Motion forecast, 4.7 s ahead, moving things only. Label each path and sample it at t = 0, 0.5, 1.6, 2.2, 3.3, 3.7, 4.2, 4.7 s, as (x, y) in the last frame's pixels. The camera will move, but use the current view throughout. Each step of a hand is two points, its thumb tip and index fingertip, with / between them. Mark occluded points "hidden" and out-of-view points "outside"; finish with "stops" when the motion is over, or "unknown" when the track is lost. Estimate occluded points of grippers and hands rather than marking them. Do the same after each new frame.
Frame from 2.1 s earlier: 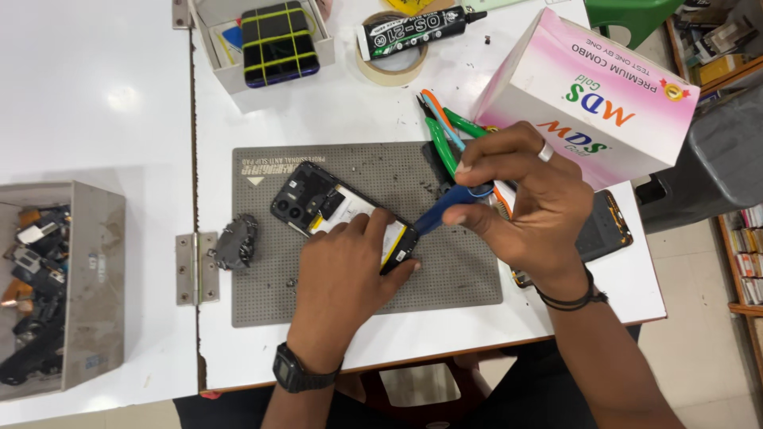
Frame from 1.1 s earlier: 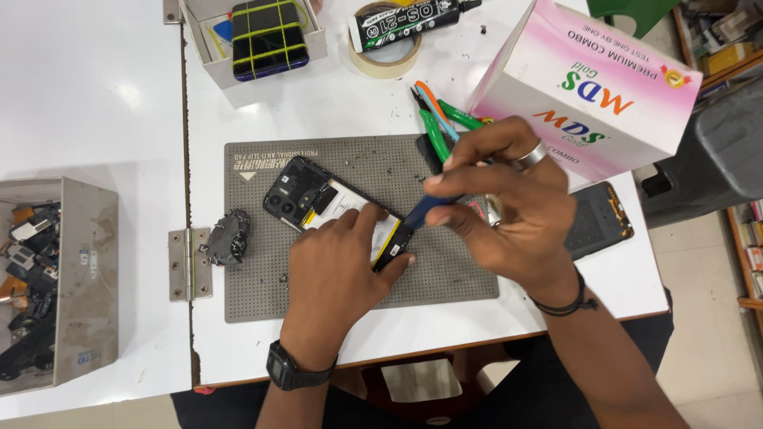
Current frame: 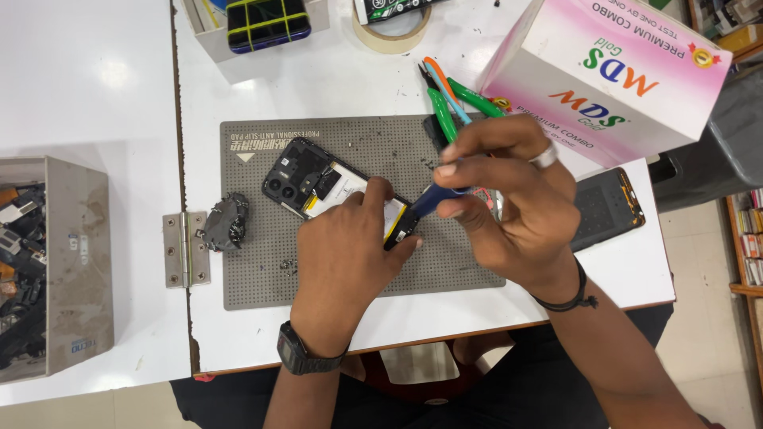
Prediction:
blue electric screwdriver: (429, 200) (434, 193) (446, 195) (440, 189) (460, 188) (445, 182) (455, 192) (462, 192)
left hand: (417, 243)/(384, 200) (425, 242)/(387, 202) (433, 239)/(403, 206) (430, 234)/(406, 209) stops
right hand: (431, 198)/(442, 165) (435, 200)/(458, 178) (457, 198)/(472, 170) (436, 210)/(461, 171) (438, 217)/(468, 179) (430, 204)/(459, 169) (438, 213)/(472, 172) (442, 210)/(473, 167)

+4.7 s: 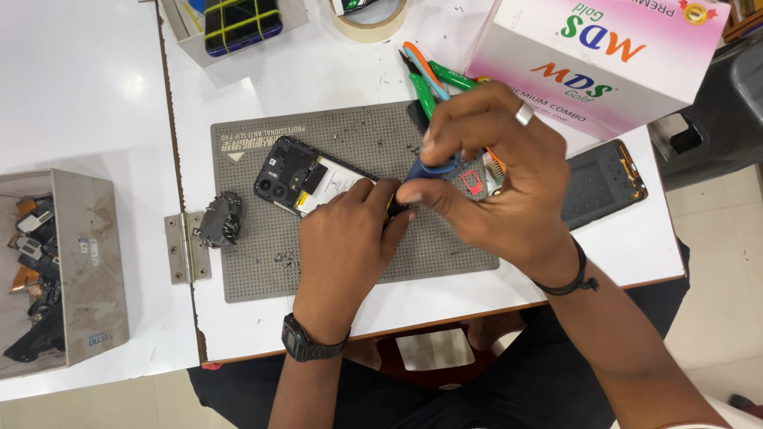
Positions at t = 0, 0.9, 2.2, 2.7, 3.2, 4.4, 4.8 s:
blue electric screwdriver: (423, 172) (445, 159) (448, 147) (433, 156) (443, 149) (438, 117) (436, 119)
left hand: (411, 215)/(394, 191) (413, 197)/(401, 197) (276, 228)/(271, 210) (394, 366)/(399, 341) (416, 405)/(422, 377) (272, 249)/(270, 242) (280, 247)/(278, 238)
right hand: (405, 191)/(432, 145) (445, 163)/(481, 137) (457, 155)/(489, 138) (432, 163)/(480, 147) (450, 150)/(492, 135) (458, 144)/(464, 102) (456, 148)/(466, 106)

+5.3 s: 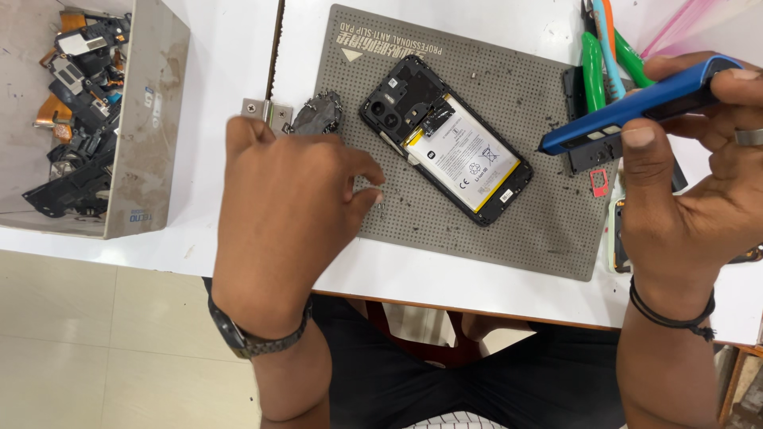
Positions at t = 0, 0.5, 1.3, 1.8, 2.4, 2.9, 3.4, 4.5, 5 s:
blue electric screwdriver: (635, 108) (630, 110) (623, 113) (720, 135) (726, 162) (742, 235) (648, 156) (609, 137) (617, 139)
left hand: (376, 191)/(373, 186) (381, 185)/(360, 200) (465, 167)/(454, 165) (499, 142)/(493, 136) (497, 151)/(499, 146) (506, 192)/(510, 184) (525, 199)/(532, 170) (520, 205)/(521, 169) (521, 207)/(525, 161)
right hand: (635, 148)/(693, 109) (629, 132)/(702, 110) (585, 131)/(690, 91) (646, 149)/outside (641, 175)/outside (678, 266)/outside (608, 171)/(717, 147) (586, 160)/(668, 115) (580, 171)/(672, 114)

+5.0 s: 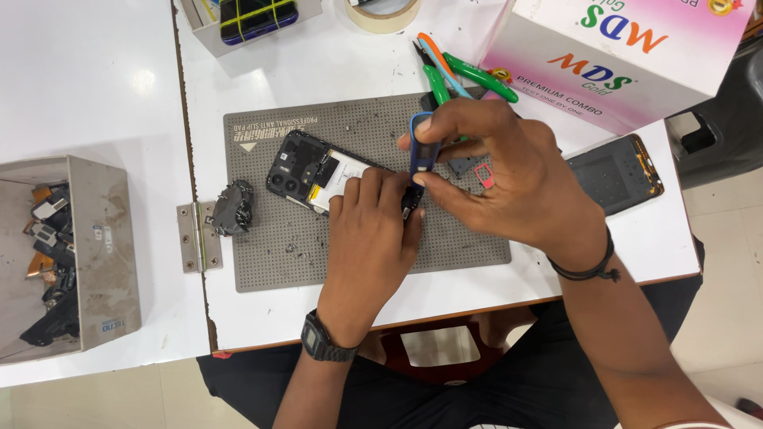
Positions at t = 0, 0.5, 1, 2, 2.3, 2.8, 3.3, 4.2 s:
blue electric screwdriver: (422, 149) (428, 155) (422, 157) (413, 163) (417, 159) (418, 158) (419, 160) (455, 136)
left hand: (420, 214)/(405, 178) (421, 216)/(402, 177) (421, 216)/(400, 175) (422, 216)/(397, 181) (424, 220)/(401, 175) (419, 218)/(401, 176) (419, 217)/(401, 179) (386, 192)/(379, 187)
right hand: (421, 178)/(434, 123) (429, 176)/(443, 123) (426, 181)/(439, 134) (419, 170)/(424, 139) (431, 163)/(432, 134) (430, 163)/(433, 132) (435, 166)/(434, 137) (450, 139)/(519, 92)

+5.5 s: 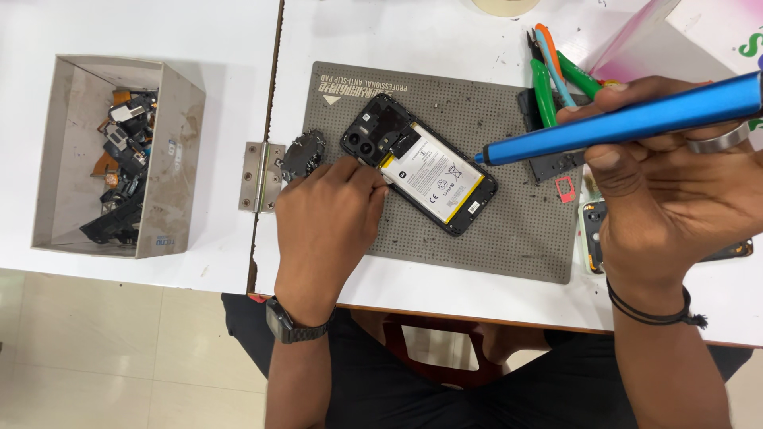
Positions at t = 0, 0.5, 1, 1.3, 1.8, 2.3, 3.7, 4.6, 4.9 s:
blue electric screwdriver: (620, 125) (618, 177) (617, 183) (602, 184) (549, 176) (529, 156) (535, 149) stops
left hand: (383, 186)/(372, 186) (444, 183)/(441, 175) (438, 186)/(436, 179) (440, 188)/(437, 181) (469, 207)/(471, 179) (494, 215)/(487, 180) (489, 217)/(487, 175) (487, 214)/(483, 179) (488, 208)/(482, 170)
right hand: (590, 129)/(611, 125) (600, 176)/(697, 159) (586, 180)/(752, 169) (581, 190)/(618, 156) (539, 196)/(586, 169) (522, 167)/(572, 144) (514, 173)/(569, 119) (528, 173)/(582, 123) (527, 163)/(590, 99)

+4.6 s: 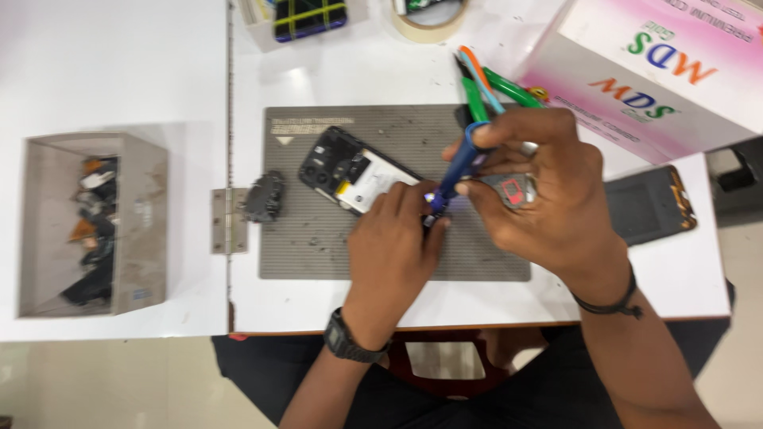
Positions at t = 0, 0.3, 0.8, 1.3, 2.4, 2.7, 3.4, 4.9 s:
blue electric screwdriver: (460, 164) (458, 160) (457, 158) (453, 173) (481, 127) stops
left hand: (445, 223)/(435, 191) (444, 217)/(432, 183) (444, 217)/(432, 184) (447, 224)/(435, 190) (324, 261)/(323, 254) (338, 244)/(335, 241) (303, 258)/(299, 256) (328, 236)/(320, 240)
right hand: (464, 181)/(492, 132) (459, 173)/(492, 110) (459, 170)/(494, 113) (458, 188)/(475, 147) (472, 140)/(512, 103) (472, 143)/(514, 103) (473, 146)/(515, 109) (472, 154)/(510, 109)

